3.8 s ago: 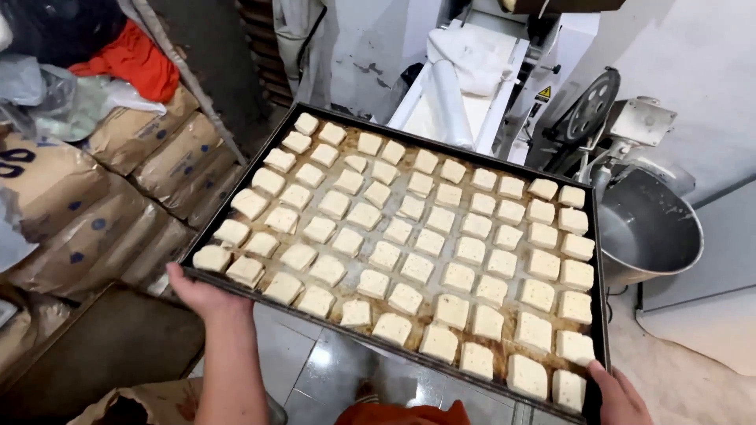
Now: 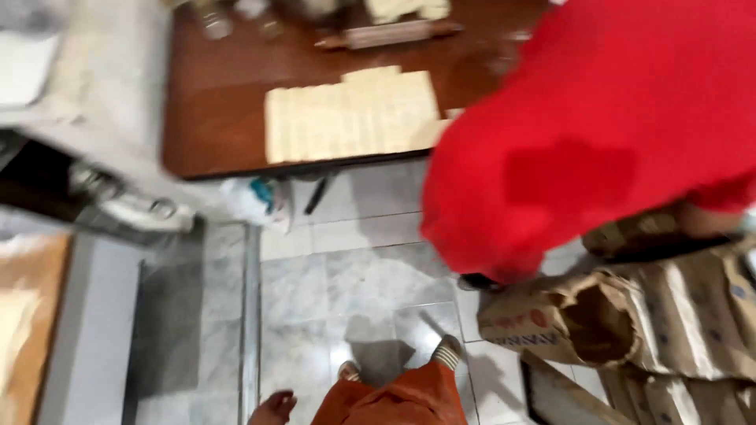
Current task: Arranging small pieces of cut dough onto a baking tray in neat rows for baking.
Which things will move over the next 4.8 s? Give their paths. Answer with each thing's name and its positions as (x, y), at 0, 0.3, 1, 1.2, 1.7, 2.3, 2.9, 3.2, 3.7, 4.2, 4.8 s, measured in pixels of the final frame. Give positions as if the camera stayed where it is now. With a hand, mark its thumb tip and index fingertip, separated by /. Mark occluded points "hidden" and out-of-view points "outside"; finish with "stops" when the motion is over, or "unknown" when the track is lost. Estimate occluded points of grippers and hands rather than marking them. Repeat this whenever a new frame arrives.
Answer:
worn metal baking tray: hidden hidden (295, 217) (280, 186) (258, 133) (252, 124) stops
square dough piece: hidden hidden hidden hidden hidden hidden (391, 76) (390, 83) (421, 89) (424, 86) (366, 148)
square dough piece: hidden hidden hidden hidden hidden hidden hidden (381, 83) (408, 78) (407, 75) (336, 139)
left hand: (296, 397)/(292, 395) (228, 418)/(231, 422) (159, 263)/(184, 251) (193, 234)/(191, 228) (198, 183)/(199, 180) (309, 84)/(310, 81) (380, 59)/(379, 48) (381, 66)/(378, 61) (408, 57)/(408, 56) (411, 53)/(407, 56) (335, 107)/(338, 107)

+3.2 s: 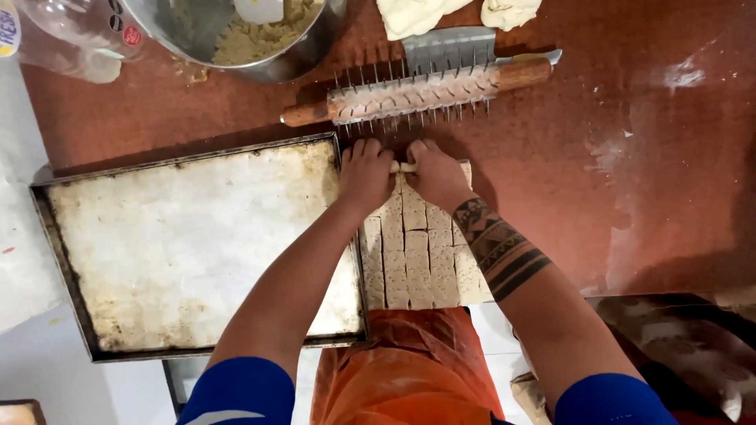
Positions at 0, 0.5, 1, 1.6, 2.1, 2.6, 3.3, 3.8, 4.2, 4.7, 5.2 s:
square dough piece: hidden hidden hidden (365, 315) (348, 325) stops
square dough piece: (409, 168) (461, 172) (466, 172) (368, 312) (357, 306) (347, 300) hidden hidden hidden (346, 298) (346, 298)
square dough piece: (393, 168) (438, 175) (438, 171) (323, 315) (323, 309) (324, 303) hidden hidden hidden (318, 302) (318, 302)
square dough piece: hidden hidden hidden hidden hidden hidden hidden hidden (464, 226) (449, 224) (338, 279)
square dough piece: hidden hidden hidden hidden hidden hidden hidden hidden hidden (355, 224) (314, 282)
square dough piece: hidden hidden hidden hidden hidden hidden (459, 197) (474, 220) (465, 222) (445, 221) (379, 249)
square dough piece: hidden hidden hidden hidden hidden hidden hidden (439, 216) (404, 217) (356, 219) (329, 254)
left hand: (392, 177)/(388, 162) (441, 184)/(442, 167) (447, 185)/(440, 164) (313, 326)/(318, 301) (307, 344)/(305, 329) (306, 311)/(307, 298) (435, 217)/(439, 187) (442, 229)/(443, 207) (437, 238)/(439, 218) (351, 245)/(341, 220) (292, 294)/(293, 275)
right hand: (408, 178)/(417, 162) (462, 178)/(462, 159) (465, 187)/(471, 165) (356, 330)/(357, 303) (335, 343)/(331, 328) (324, 315)/(321, 299) (456, 212)/(459, 185) (472, 233)/(470, 212) (464, 244)/(469, 214) (430, 240)/(445, 227) (320, 297)/(313, 276)

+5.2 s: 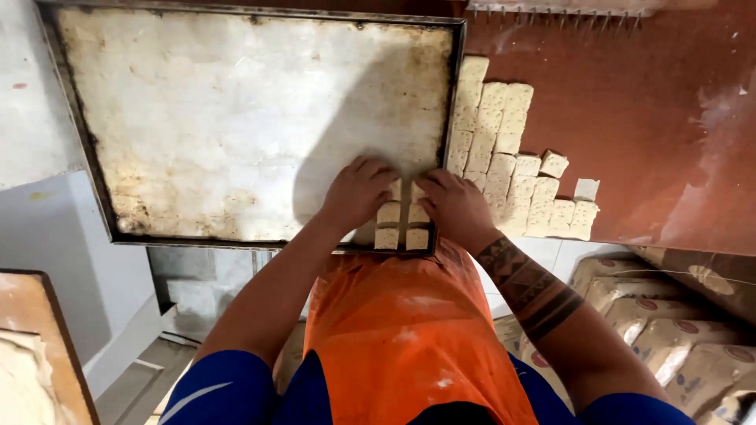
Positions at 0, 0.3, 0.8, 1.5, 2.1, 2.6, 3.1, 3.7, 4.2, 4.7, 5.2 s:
square dough piece: (473, 165) (429, 175) (425, 153) stops
square dough piece: (418, 162) (393, 180) (398, 156) hidden hidden (392, 153) stops
square dough piece: hidden hidden hidden (528, 134) (522, 134) (497, 129) (423, 123) stops
square dough piece: hidden hidden hidden hidden (493, 130) (429, 121) (396, 127) stops
square dough piece: hidden hidden (526, 94) (544, 99) (528, 124) (498, 125) (466, 106) (430, 85) stops
square dough piece: hidden hidden (502, 93) (519, 93) (507, 121) (437, 113) (421, 102) (404, 89) (398, 87) stops
square dough piece: (554, 164) (554, 164) (554, 164) (554, 164) (554, 164) (554, 164) (554, 164) (554, 164) (552, 157) (538, 118) (429, 51)
square dough piece: hidden hidden hidden hidden hidden hidden hidden hidden (513, 138) (450, 90) (408, 51)
left hand: (392, 196)/(397, 175) (387, 185)/(393, 172) (404, 150)/(412, 131) (503, 90)/(515, 90) (505, 133)/(516, 108) (447, 127)/(450, 98) (398, 124)/(402, 105) (404, 83)/(416, 58) (517, 145)/(523, 124) (465, 91)/(460, 72) (399, 43)/(403, 32)
right hand: (422, 203)/(418, 179) (427, 187)/(427, 169) (463, 148)/(468, 129) (540, 109)/(551, 101) (530, 141)/(537, 117) (510, 138)/(512, 113) (431, 120)/(428, 100) (465, 75)/(468, 44) (555, 160)/(561, 135) (545, 113)/(556, 99) (433, 41)/(431, 31)

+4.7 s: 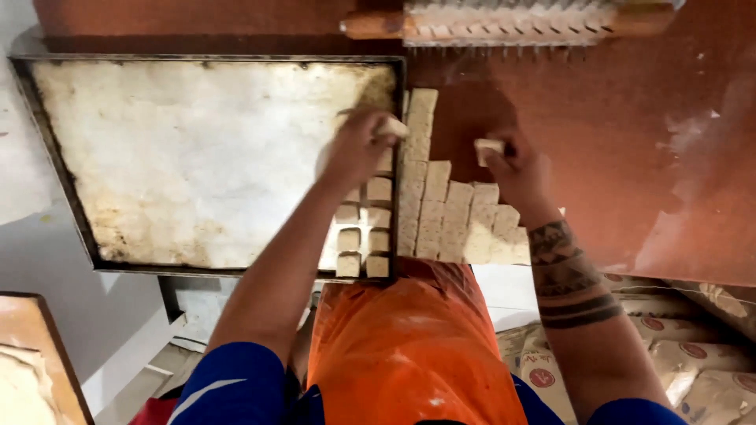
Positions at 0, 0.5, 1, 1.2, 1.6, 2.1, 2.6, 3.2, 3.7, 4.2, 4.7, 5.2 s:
square dough piece: (489, 150) (371, 91) (379, 85) stops
square dough piece: (393, 128) (353, 90) (345, 87) stops
square dough piece: hidden hidden hidden hidden hidden (500, 213) (533, 193) (328, 266) (305, 265) (314, 261) stops
square dough piece: hidden hidden hidden hidden hidden (483, 213) (482, 186) (287, 265) (284, 265) (285, 259) stops
square dough piece: hidden hidden hidden (485, 194) (504, 184) (518, 185) (532, 186) (333, 259) (322, 247) (313, 236) stops
square dough piece: hidden hidden hidden hidden (458, 174) (470, 177) (481, 180) (288, 261) (291, 248) (293, 236) stops
left hand: (395, 135)/(391, 116) (333, 89)/(335, 79) (427, 162)/(435, 147) (465, 202)/(478, 179) (483, 194)/(478, 178) (498, 232)/(504, 200) (499, 214)/(487, 189) (275, 279)/(287, 261) (266, 276)/(265, 267) (270, 246)/(272, 232) (437, 200)/(448, 184) (436, 179)/(441, 175)
right hand: (483, 150)/(495, 136) (359, 89)/(357, 79) (498, 149)/(511, 140) (491, 206)/(498, 177) (513, 204)/(525, 188) (516, 230)/(518, 204) (529, 211)/(549, 201) (315, 282)/(316, 258) (286, 282)/(287, 267) (292, 250)/(292, 239) (459, 209)/(467, 194) (443, 203)/(450, 193)

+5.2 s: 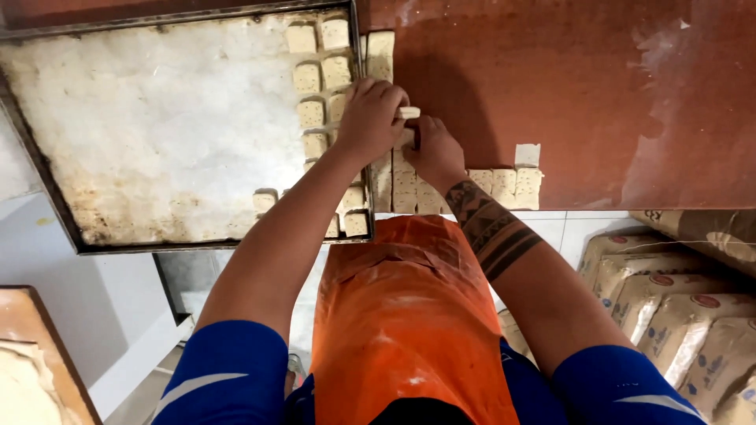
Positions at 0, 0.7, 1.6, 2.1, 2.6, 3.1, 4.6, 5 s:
square dough piece: hidden (433, 162) (364, 160) (273, 175) (283, 172) stops
square dough piece: hidden hidden (281, 153) (259, 177) stops
square dough piece: hidden hidden (363, 154) (316, 149) (271, 144) (278, 143) stops
square dough piece: (408, 112) hidden (280, 148) (266, 147) (253, 146) stops
square dough piece: hidden hidden hidden hidden hidden hidden (513, 144) (296, 110)
square dough piece: hidden hidden hidden hidden hidden hidden (459, 147) (247, 115)
left hand: (396, 118)/(400, 111) (398, 164)/(402, 156) (268, 162)/(260, 143) (235, 179)/(231, 168) (231, 144)/(229, 133) (410, 172)/(416, 155) (462, 152)/(457, 132) (235, 115)/(233, 96)
right hand: (410, 148)/(417, 137) (434, 167)/(435, 148) (348, 170)/(361, 144) (248, 180)/(246, 167) (253, 147)/(247, 131) (494, 167)/(505, 154) (511, 138)/(521, 132) (274, 114)/(272, 90)

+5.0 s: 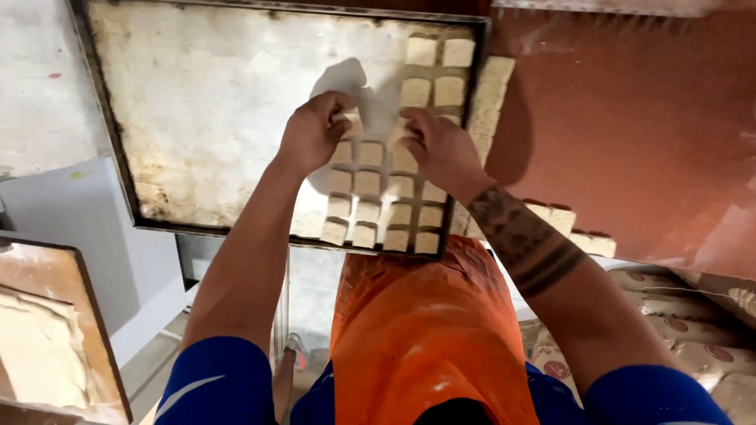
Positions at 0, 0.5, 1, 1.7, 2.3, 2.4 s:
square dough piece: (405, 126) (368, 121) (373, 120) (373, 120) (373, 120) hidden
square dough piece: hidden hidden hidden (619, 250) (548, 176) (485, 146)
square dough piece: hidden hidden hidden (599, 246) (453, 161) (392, 128)
left hand: (349, 124)/(351, 104) (336, 118)/(336, 105) (526, 202)/(541, 197) (591, 248)/(588, 241) (462, 173)/(453, 149) (399, 141)/(396, 118)
right hand: (405, 137)/(407, 112) (361, 114)/(367, 103) (580, 229)/(589, 210) (612, 255)/(625, 241) (542, 189)/(552, 172) (483, 159)/(497, 138)

